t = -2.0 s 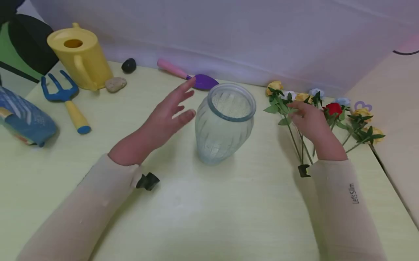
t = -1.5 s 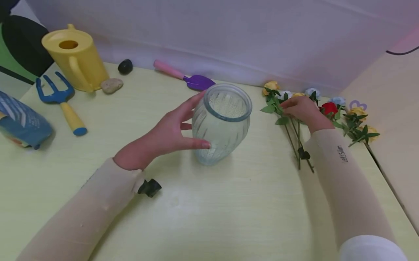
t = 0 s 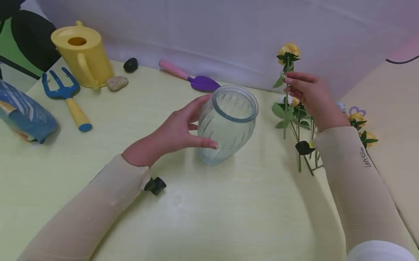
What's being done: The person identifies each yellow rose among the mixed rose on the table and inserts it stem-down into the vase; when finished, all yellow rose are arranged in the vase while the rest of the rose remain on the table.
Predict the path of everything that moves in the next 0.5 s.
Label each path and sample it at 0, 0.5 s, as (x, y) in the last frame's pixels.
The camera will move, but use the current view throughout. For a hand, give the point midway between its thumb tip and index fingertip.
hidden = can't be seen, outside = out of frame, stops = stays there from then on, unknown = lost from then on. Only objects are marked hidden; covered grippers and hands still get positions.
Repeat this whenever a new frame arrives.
yellow rose: (287, 78) (270, 26)
right hand: (278, 78) (263, 23)

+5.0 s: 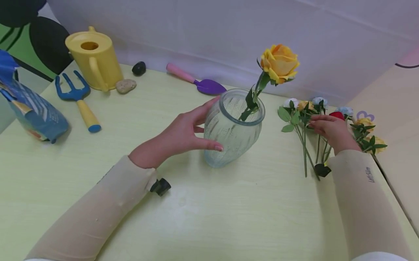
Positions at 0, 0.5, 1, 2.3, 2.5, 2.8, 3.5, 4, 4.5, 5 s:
yellow rose: (304, 123) (303, 123) (303, 123) (310, 121) (312, 114) (321, 96) (342, 55) (351, 51) (347, 64) (326, 78)
right hand: (302, 119) (295, 124) (292, 125) (301, 118) (304, 109) (312, 91) (336, 51) (341, 47) (318, 73) (287, 94)

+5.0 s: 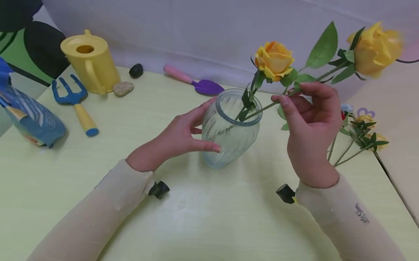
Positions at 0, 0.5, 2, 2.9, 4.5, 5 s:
yellow rose: (324, 76) (299, 83) (264, 68) stops
right hand: (284, 94) (259, 107) (262, 104) (301, 103) unknown

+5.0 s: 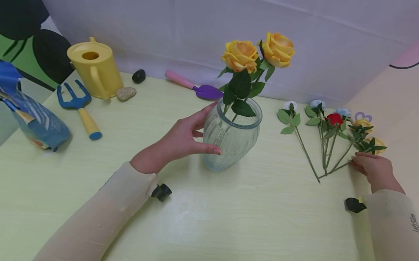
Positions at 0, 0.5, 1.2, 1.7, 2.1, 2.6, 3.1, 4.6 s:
yellow rose: (366, 148) (366, 146) (357, 110) (347, 86) (341, 67) (340, 58) (310, 73) (260, 75)

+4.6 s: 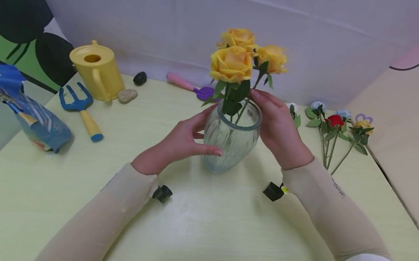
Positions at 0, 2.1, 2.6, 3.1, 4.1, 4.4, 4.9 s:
yellow rose: (260, 77) (271, 68) stops
yellow rose: (357, 138) (357, 138) (358, 143) (358, 145) (340, 119) (337, 109) (346, 87)

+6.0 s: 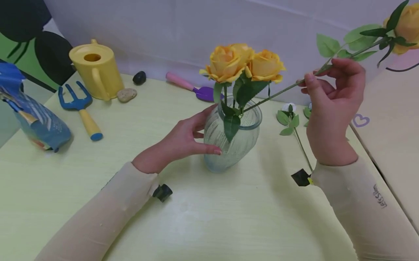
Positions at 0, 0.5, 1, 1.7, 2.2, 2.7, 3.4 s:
yellow rose: (344, 62) (349, 74) (330, 83) (310, 105) (292, 107) (279, 103) (291, 94)
right hand: (313, 69) (304, 93) (273, 111) (253, 127) (247, 128) (240, 128) (266, 107)

